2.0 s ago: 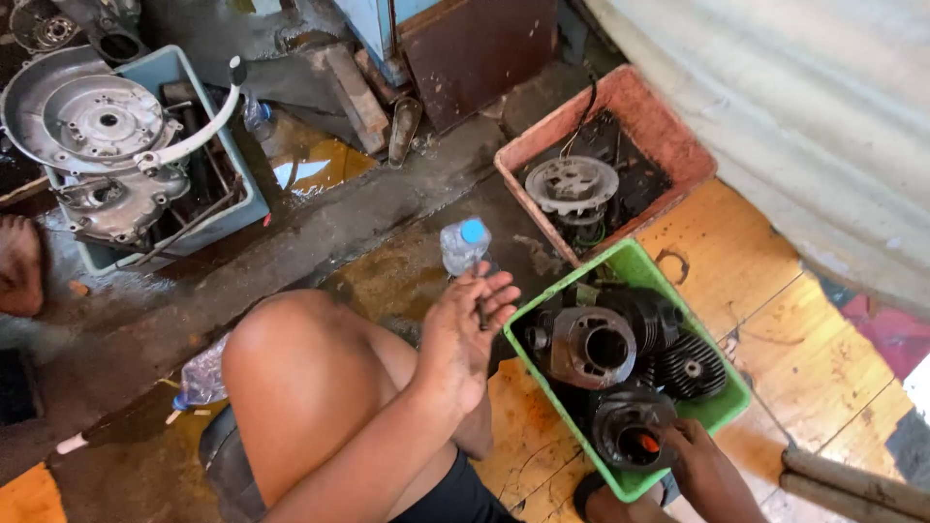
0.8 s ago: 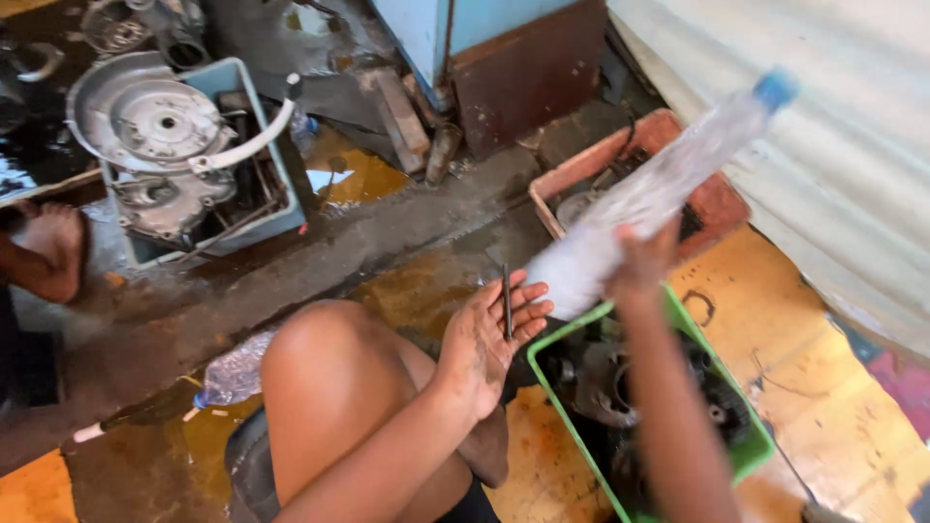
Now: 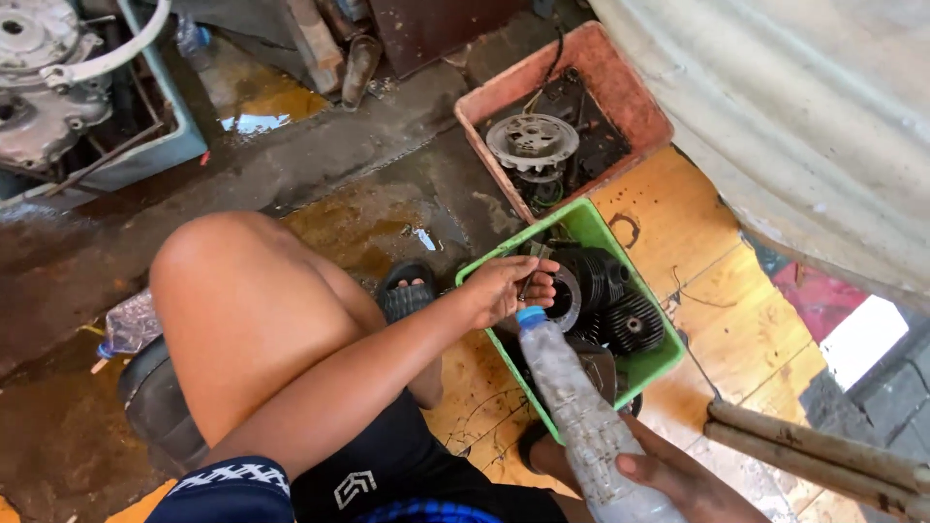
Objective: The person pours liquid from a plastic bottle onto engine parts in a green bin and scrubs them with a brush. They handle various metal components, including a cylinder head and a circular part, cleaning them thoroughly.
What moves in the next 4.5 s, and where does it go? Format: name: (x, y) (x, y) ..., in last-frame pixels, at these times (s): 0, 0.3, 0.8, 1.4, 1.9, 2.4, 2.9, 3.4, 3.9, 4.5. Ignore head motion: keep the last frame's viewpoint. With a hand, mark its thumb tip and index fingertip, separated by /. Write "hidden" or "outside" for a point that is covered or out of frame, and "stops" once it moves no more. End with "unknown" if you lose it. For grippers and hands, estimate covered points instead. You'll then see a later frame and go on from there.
clear plastic bottle with blue cap: (589, 429) (583, 418) (578, 413) (596, 408) (608, 402) (598, 410) (597, 411) (595, 418) (607, 416) (607, 408)
left hand: (536, 260)/(555, 268) (538, 269)/(553, 273) (548, 257)/(538, 285) (542, 250)/(538, 277) (548, 250)/(533, 290) (545, 260)/(555, 271) (545, 261)/(549, 265) (535, 248)/(533, 275) (550, 260)/(526, 270) (556, 279)/(525, 276)
right hand: (624, 456)/(553, 390) (614, 454)/(560, 407) (606, 451)/(580, 405) (625, 461)/(579, 405) (645, 455)/(591, 392) (634, 464)/(582, 405) (637, 463)/(582, 411) (631, 473)/(594, 408) (634, 467)/(600, 402) (633, 463)/(603, 396)

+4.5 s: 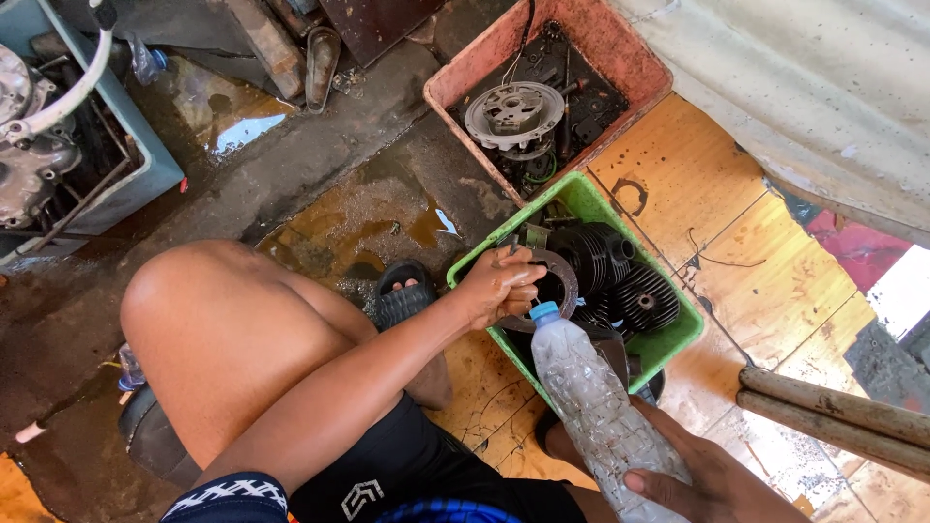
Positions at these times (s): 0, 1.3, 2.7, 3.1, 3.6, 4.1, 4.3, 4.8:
clear plastic bottle with blue cap: (599, 417) (596, 411) (603, 426) (591, 435) (618, 422) (605, 430) (597, 433) (626, 427)
small dark metal rod: hidden (516, 285) (508, 264) (511, 268) (512, 266) (512, 267) (510, 264) hidden
left hand: (543, 271)/(510, 271) (536, 256)/(568, 260) (524, 267)/(524, 271) (527, 271)/(525, 276) (529, 269)/(524, 276) (529, 269)/(521, 278) (527, 266)/(520, 278) (510, 247)/(511, 259)
right hand: (628, 478)/(600, 397) (619, 462)/(604, 385) (621, 467)/(610, 400) (608, 474)/(596, 410) (641, 434)/(619, 417) (631, 440)/(615, 424) (619, 446)/(615, 424) (650, 452)/(625, 423)

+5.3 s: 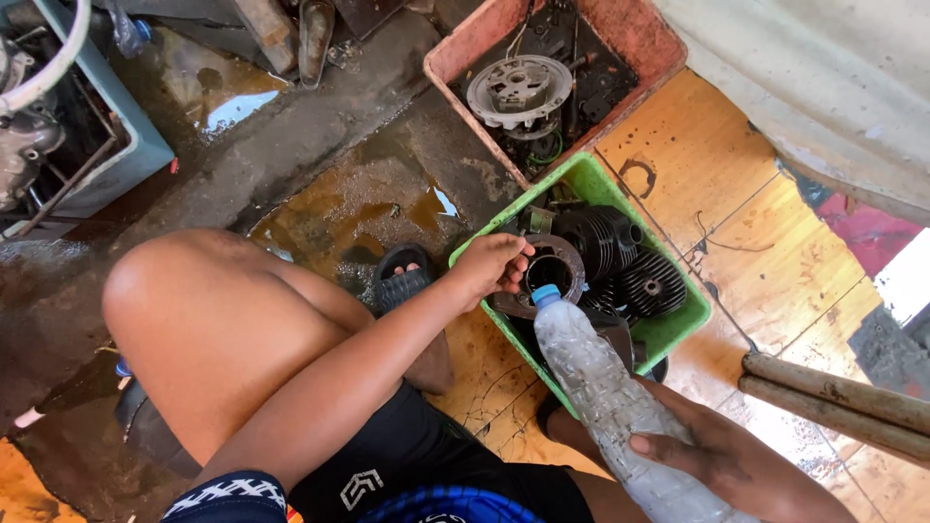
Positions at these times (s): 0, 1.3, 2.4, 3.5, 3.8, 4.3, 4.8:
clear plastic bottle with blue cap: (618, 411) (546, 138) (478, 160) stops
left hand: (523, 241)/(532, 253) (472, 191)/(491, 225) (433, 190)/(441, 209) (473, 216)/(476, 233) (485, 221)/(486, 237) (506, 234)/(493, 233) (499, 220)/(506, 234)
right hand: (636, 441)/(625, 385) (524, 187)/(573, 125) (505, 204)/(511, 194) (472, 276)/(477, 238) (483, 318)/(481, 290) (603, 321)/(606, 310) (618, 287)/(621, 320)

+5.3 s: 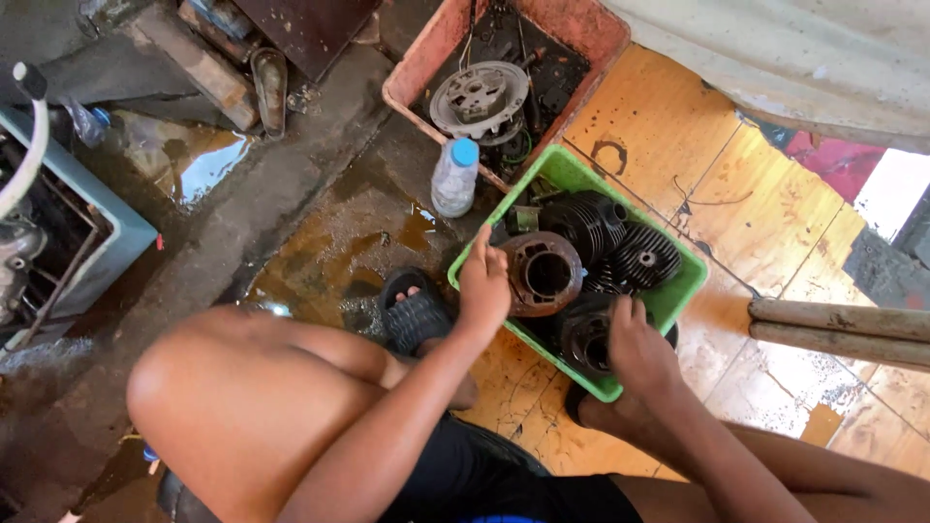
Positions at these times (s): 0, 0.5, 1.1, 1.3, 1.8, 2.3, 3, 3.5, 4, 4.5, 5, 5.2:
orange-handled brush: hidden hidden (608, 345) (643, 348) (591, 361) (548, 308) (575, 281) (527, 281) (532, 292) (533, 284) (597, 271) (628, 270)
small dark metal rod: hidden hidden hidden hidden hidden (505, 282) (491, 260) (481, 245) (489, 239) (488, 232) hidden hidden
left hand: (489, 254)/(494, 231) (499, 250)/(514, 255) (524, 254)/(550, 264) (517, 270)/(543, 264) (546, 299)/(564, 280) (509, 268)/(527, 251) (488, 243)/(499, 239) (492, 250)/(495, 243) (483, 223)/(488, 234) (494, 228)/(493, 241) (512, 246)/(515, 257) (514, 250)/(517, 253)
right hand: (615, 329)/(621, 317) (597, 394)/(621, 366) (602, 352)/(609, 362) (643, 334)/(642, 346) (582, 355)/(584, 346) (534, 308)/(528, 302) (559, 284)/(553, 276) (507, 283)/(510, 277) (514, 285)/(522, 289) (515, 286)/(529, 300) (580, 273)/(582, 292) (613, 267)/(608, 280)

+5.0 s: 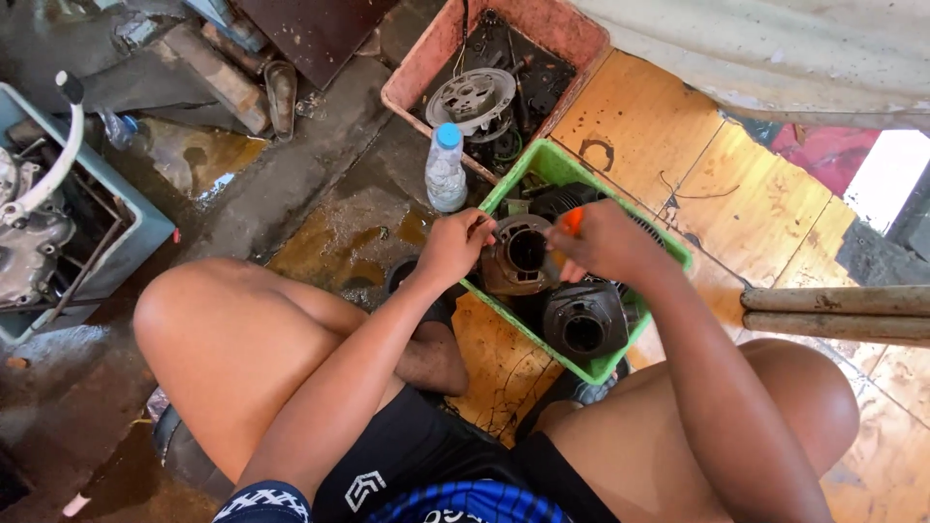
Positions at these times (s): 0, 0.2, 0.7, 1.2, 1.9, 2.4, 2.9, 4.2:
rusty finned cylinder block: (519, 256) (523, 255) (524, 255) (523, 257) (529, 250) (528, 253) (524, 251) (597, 256)
orange-handled brush: (564, 237) (589, 232) (578, 227) (585, 235) (588, 226) (585, 229) (583, 224) (629, 199)
left hand: (489, 221)/(493, 233) (492, 227)/(496, 231) (504, 233)/(495, 229) (495, 235)/(509, 222) (522, 277)/(516, 217) (519, 283)/(517, 220) (529, 272)/(517, 272) (607, 235)/(579, 263)
right hand: (549, 240)/(552, 259) (575, 231)/(573, 244) (564, 232)/(565, 225) (570, 230)/(566, 224) (582, 227)/(567, 226) (575, 225)/(562, 233) (571, 226)/(564, 242) (603, 204)/(600, 221)

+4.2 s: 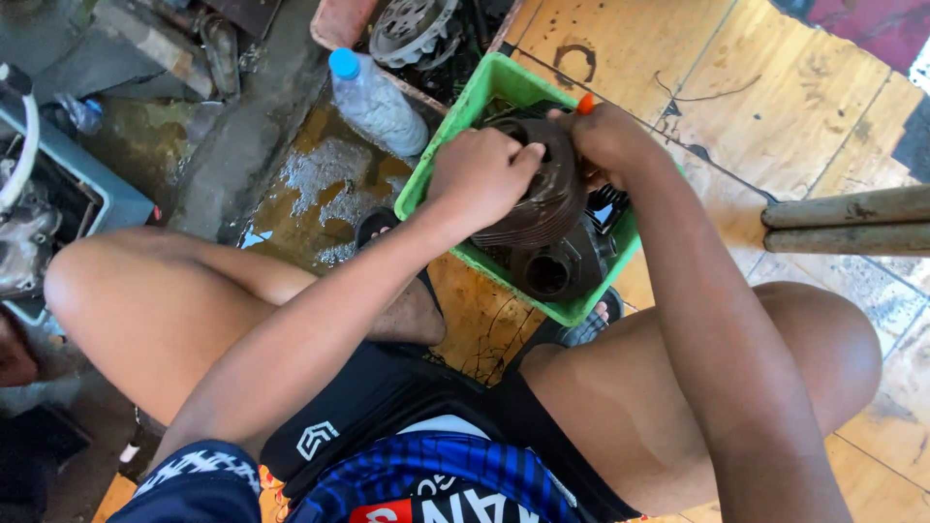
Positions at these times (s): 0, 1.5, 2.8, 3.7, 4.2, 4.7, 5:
rusty finned cylinder block: (526, 186) (487, 184) (480, 190) (482, 193) (470, 200) stops
orange-handled brush: (581, 110) (522, 125) (530, 220) (564, 217) (557, 215) (546, 204) (549, 168)
left hand: (542, 159)/(516, 196) (450, 193)/(453, 219) (436, 193)/(445, 211) (435, 185)/(440, 209) (433, 193)/(424, 228) (436, 196)/(416, 229) (432, 195)/(414, 228)
right hand: (546, 121)/(555, 143) (508, 130)/(526, 155) (521, 222)/(531, 226) (548, 230)/(551, 226) (550, 221)/(551, 215) (539, 208)/(540, 206) (526, 166)/(547, 181)

